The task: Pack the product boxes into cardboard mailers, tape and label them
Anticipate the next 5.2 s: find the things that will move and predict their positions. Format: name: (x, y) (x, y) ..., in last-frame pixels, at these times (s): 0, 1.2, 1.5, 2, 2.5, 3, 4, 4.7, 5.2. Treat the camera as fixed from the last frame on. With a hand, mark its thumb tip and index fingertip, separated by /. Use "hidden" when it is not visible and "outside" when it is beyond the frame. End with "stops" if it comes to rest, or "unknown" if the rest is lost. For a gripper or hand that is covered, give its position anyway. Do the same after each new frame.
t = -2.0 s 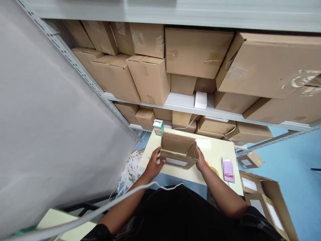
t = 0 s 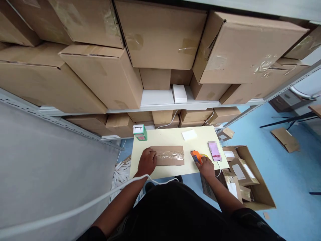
small brown cardboard mailer: (167, 155) (167, 157) (167, 158) (168, 160) (172, 164) (174, 164) (176, 161) (179, 158) (179, 157)
orange and blue tape dispenser: (199, 158) (183, 154) (182, 155) (176, 157) (177, 156) (174, 157) (180, 157) (217, 159) (208, 160)
left hand: (156, 154)/(158, 154) (158, 156)/(163, 154) (166, 148)/(170, 150) (159, 151)/(160, 154) (155, 154)/(158, 156) (160, 157)/(161, 155) (169, 172)/(168, 149) stops
right hand: (198, 162)/(200, 158) (181, 154)/(187, 158) (180, 155)/(185, 158) (174, 157)/(180, 159) (173, 154)/(181, 158) (171, 156)/(179, 159) (179, 157)/(185, 158) (212, 156)/(220, 158) (202, 154)/(208, 156)

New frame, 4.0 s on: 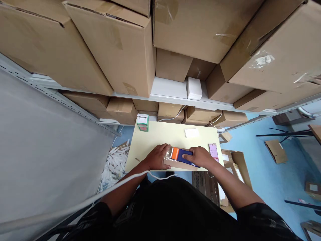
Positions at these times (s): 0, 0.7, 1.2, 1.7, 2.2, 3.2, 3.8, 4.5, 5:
small brown cardboard mailer: (180, 160) (182, 157) (183, 156) (184, 157) (182, 147) (179, 154) (178, 151) (179, 156) (165, 187)
orange and blue tape dispenser: (183, 156) (217, 162) (207, 161) (201, 155) stops
left hand: (168, 169)/(171, 145) (168, 167)/(171, 144) (168, 166)/(169, 144) (168, 156)/(163, 143) (163, 163)/(162, 147) (165, 144)/(166, 146) (159, 150)/(159, 150) (161, 157)/(158, 155) (146, 194)/(143, 186)
right hand: (183, 157)/(189, 157) (215, 159)/(221, 163) (202, 155)/(208, 158) (197, 157)/(200, 157) (200, 153)/(194, 149) (189, 146)/(186, 147) (193, 153)/(191, 153) (193, 153)/(189, 151) (181, 170)/(178, 164)

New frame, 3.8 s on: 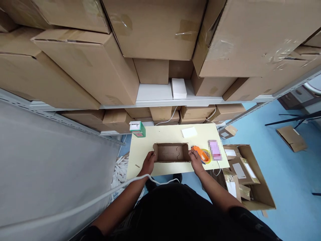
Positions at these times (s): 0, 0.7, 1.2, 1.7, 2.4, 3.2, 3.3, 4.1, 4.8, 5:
small brown cardboard mailer: (172, 153) (173, 157) (159, 184) outside outside outside outside outside outside outside
left hand: (154, 154)/(156, 154) (157, 161)/(156, 159) (143, 199)/(142, 191) outside unknown
right hand: (189, 152)/(188, 153) (189, 152)/(186, 151) (176, 171)/(174, 166) outside outside outside outside outside outside outside

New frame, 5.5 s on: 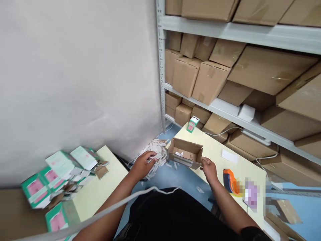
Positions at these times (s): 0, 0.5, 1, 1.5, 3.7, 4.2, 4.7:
small brown cardboard mailer: (186, 153) (196, 142) (195, 141) (195, 141) (195, 147) (182, 150) (130, 180)
green and pink product box: (193, 124) (193, 124) (194, 119) (192, 121) (193, 150) (181, 154) (137, 179)
crumpled white paper wad: (180, 154) (190, 144) (188, 142) (188, 142) hidden hidden hidden
left hand: (155, 158)/(157, 155) (176, 131)/(177, 130) (195, 122)/(196, 115) (194, 114)/(192, 110) (182, 142)/(181, 144) (168, 158)/(169, 162) (105, 208)/(100, 221)
right hand: (201, 159)/(201, 158) (208, 152)/(207, 153) (215, 160)/(213, 162) (217, 155)/(214, 157) (209, 152)/(207, 152) (197, 145)/(195, 143) (146, 168)/(148, 165)

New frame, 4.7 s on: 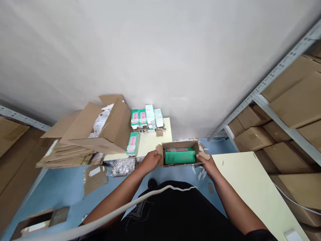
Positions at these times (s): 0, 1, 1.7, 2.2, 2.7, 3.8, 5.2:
small brown cardboard mailer: (181, 153) (146, 141) (142, 141) (144, 142) (185, 156) (262, 185) (258, 184)
green and pink product box: (180, 156) (143, 142) (140, 144) (138, 144) (184, 157) (262, 184) hidden
crumpled white paper wad: hidden hidden (88, 124) (146, 142) (190, 166) (267, 196) hidden
left hand: (161, 154)/(156, 160) (105, 132)/(106, 128) (89, 127)/(94, 120) (124, 139)/(130, 131) (171, 149)/(175, 145) (248, 173)/(253, 166) (256, 177)/(260, 181)
right hand: (197, 155)/(197, 154) (157, 141)/(159, 142) (154, 141)/(155, 142) (161, 147)/(162, 149) (204, 171)/(203, 171) (275, 212)/(276, 210) (273, 213)/(280, 217)

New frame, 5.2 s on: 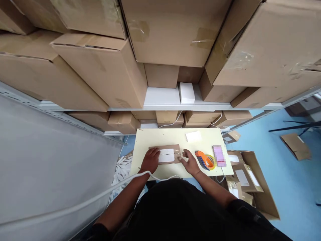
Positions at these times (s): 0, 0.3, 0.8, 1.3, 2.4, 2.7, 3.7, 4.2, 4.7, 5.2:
small brown cardboard mailer: (165, 155) (165, 154) (165, 155) (164, 158) (161, 160) (161, 160) (166, 157) (167, 156) stops
orange and blue tape dispenser: (205, 160) (205, 159) (201, 157) (172, 160) (163, 158) (160, 158) (165, 155) (203, 154) (195, 159) (197, 153)
left hand: (159, 157)/(163, 153) (161, 157)/(164, 153) (163, 157)/(168, 154) (160, 151)/(164, 153) (145, 157)/(144, 159) (146, 157)/(147, 158) (157, 161)/(156, 149) (158, 162)/(156, 149) (158, 161)/(156, 148) (156, 167)/(150, 155)
right hand: (182, 158)/(185, 151) (202, 163)/(205, 160) (201, 159)/(201, 160) (172, 160)/(177, 161) (163, 158)/(169, 156) (160, 158)/(167, 155) (162, 156)/(170, 153) (198, 152)/(205, 154) (190, 147)/(196, 153) (195, 158)/(197, 155)

